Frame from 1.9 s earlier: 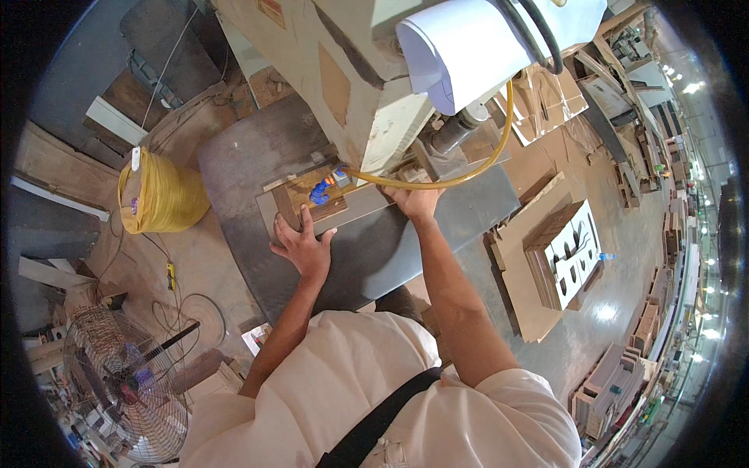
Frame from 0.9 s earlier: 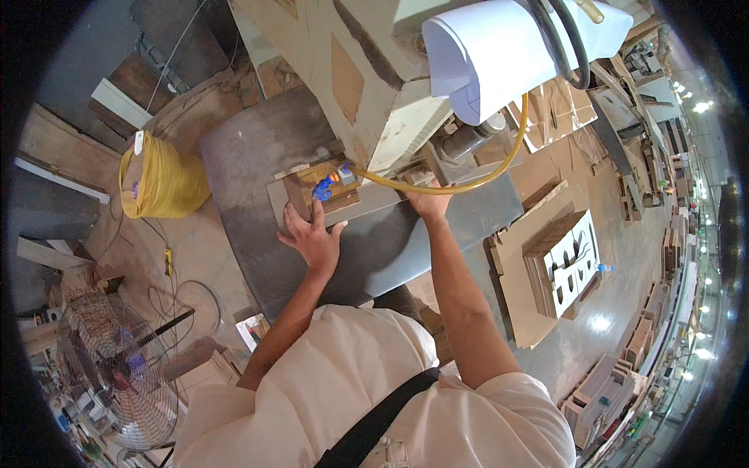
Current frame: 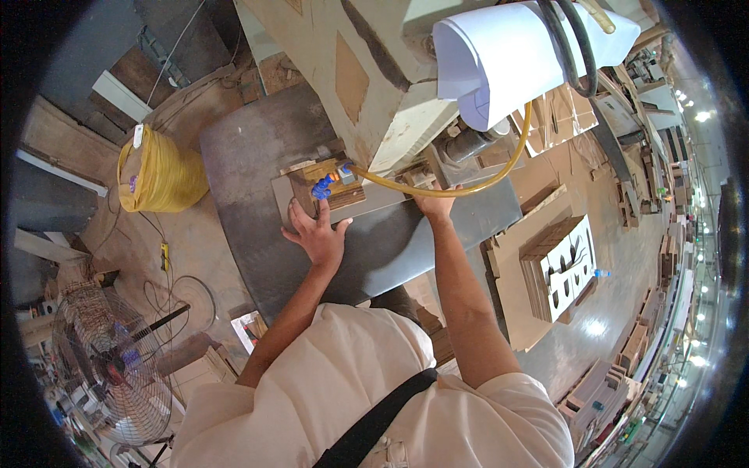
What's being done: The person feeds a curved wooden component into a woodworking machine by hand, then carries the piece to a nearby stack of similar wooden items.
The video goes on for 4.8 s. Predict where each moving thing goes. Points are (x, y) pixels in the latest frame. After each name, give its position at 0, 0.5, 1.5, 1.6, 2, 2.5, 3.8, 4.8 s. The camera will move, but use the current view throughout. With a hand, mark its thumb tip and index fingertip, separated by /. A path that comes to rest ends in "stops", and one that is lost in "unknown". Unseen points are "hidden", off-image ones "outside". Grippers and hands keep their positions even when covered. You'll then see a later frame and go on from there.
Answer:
curved yellow-brown wooden component: (404, 175) (410, 177) (409, 167) (409, 167) (410, 168) (412, 171) (417, 179) (416, 216)
flat wooden template jig with blocks: (403, 197) (408, 197) (408, 191) (407, 190) (406, 190) (408, 194) (410, 203) (418, 239)
left hand: (347, 223)/(323, 195) (352, 221)/(329, 192) (359, 215)/(336, 189) (359, 214)/(337, 188) (358, 213)/(339, 185) (359, 214)/(342, 185) (358, 218)/(346, 188) (349, 261)/(323, 229)
right hand: (414, 187)/(431, 176) (419, 188)/(436, 167) (416, 184)/(435, 165) (417, 184)/(435, 166) (419, 184)/(436, 167) (422, 188)/(439, 172) (425, 199)/(443, 188) (459, 188)/(473, 171)

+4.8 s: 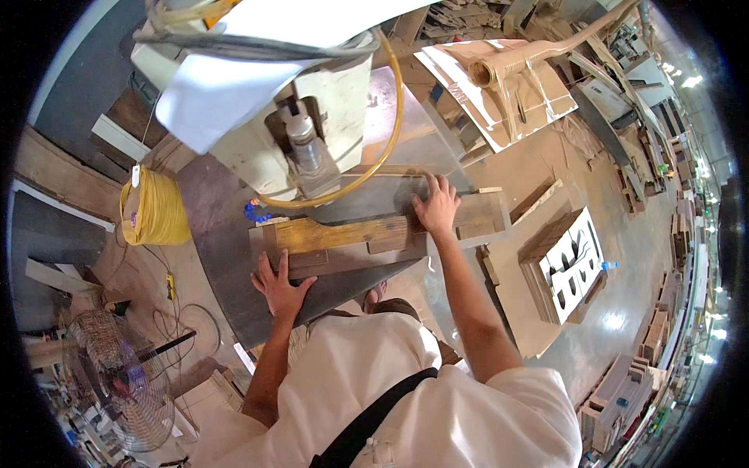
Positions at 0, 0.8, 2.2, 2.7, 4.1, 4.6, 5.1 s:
curved yellow-brown wooden component: (374, 230) (396, 228) (385, 211) (368, 221) (285, 267) (329, 283) (353, 277)
flat wooden template jig with blocks: (379, 253) (402, 247) (393, 230) (377, 245) (305, 276) (348, 285) (371, 278)
thin wooden offcut strip: (392, 174) (541, 233) hidden hidden hidden hidden hidden
left hand: (313, 280)/(285, 251) (303, 280)/(272, 254) (314, 284)/(278, 266) (302, 291)/(272, 270) (274, 355)/(238, 353) (359, 372)/(324, 377) (400, 364)/(358, 371)
right hand: (415, 197)/(428, 177) (530, 268)/(522, 273) (502, 197)/(509, 192) (459, 194)/(468, 182) (338, 210)/(340, 172) (353, 192)/(337, 161) (359, 177)/(338, 150)

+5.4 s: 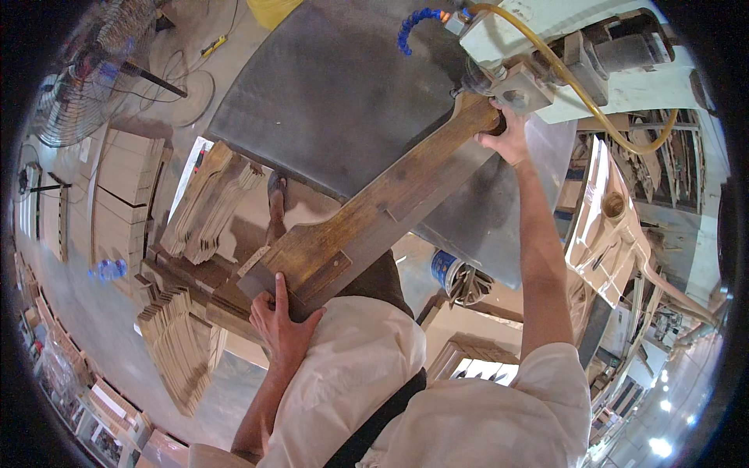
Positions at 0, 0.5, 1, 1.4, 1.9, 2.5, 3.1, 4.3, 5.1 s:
curved yellow-brown wooden component: (384, 193) (390, 194) (392, 194) (392, 188) (385, 172) (384, 127) (437, 101) (448, 172) (427, 176)
flat wooden template jig with blocks: (396, 214) (403, 214) (405, 212) (406, 205) (397, 190) (389, 153) (421, 125) (419, 174) (400, 177)
left hand: (318, 313)/(277, 274) (326, 318)/(284, 278) (329, 318)/(288, 278) (330, 314)/(288, 272) (326, 294)/(286, 248) (279, 201)/(266, 160) (334, 96)/(327, 51) (393, 92)/(420, 56) (369, 101)/(391, 63)
right hand: (477, 138)/(492, 104) (480, 134)/(492, 105) (485, 128)/(495, 101) (483, 124)/(491, 115) (479, 118)/(482, 112) (492, 132)/(500, 123) (509, 180)/(536, 179) (437, 286)/(454, 317) (423, 293)/(444, 319)

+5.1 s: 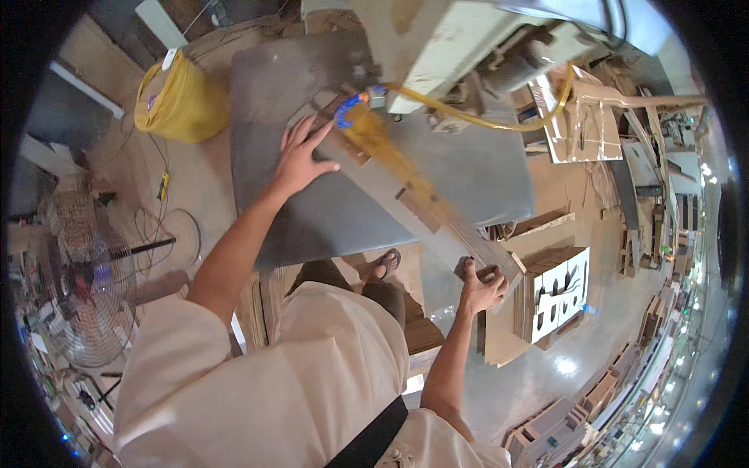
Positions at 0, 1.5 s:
curved yellow-brown wooden component: (415, 187) (383, 205)
flat wooden template jig with blocks: (398, 201) (390, 214)
left hand: (336, 165)/(329, 125) (298, 197)/(293, 179)
right hand: (469, 263)/(496, 270) (412, 288)/(425, 283)

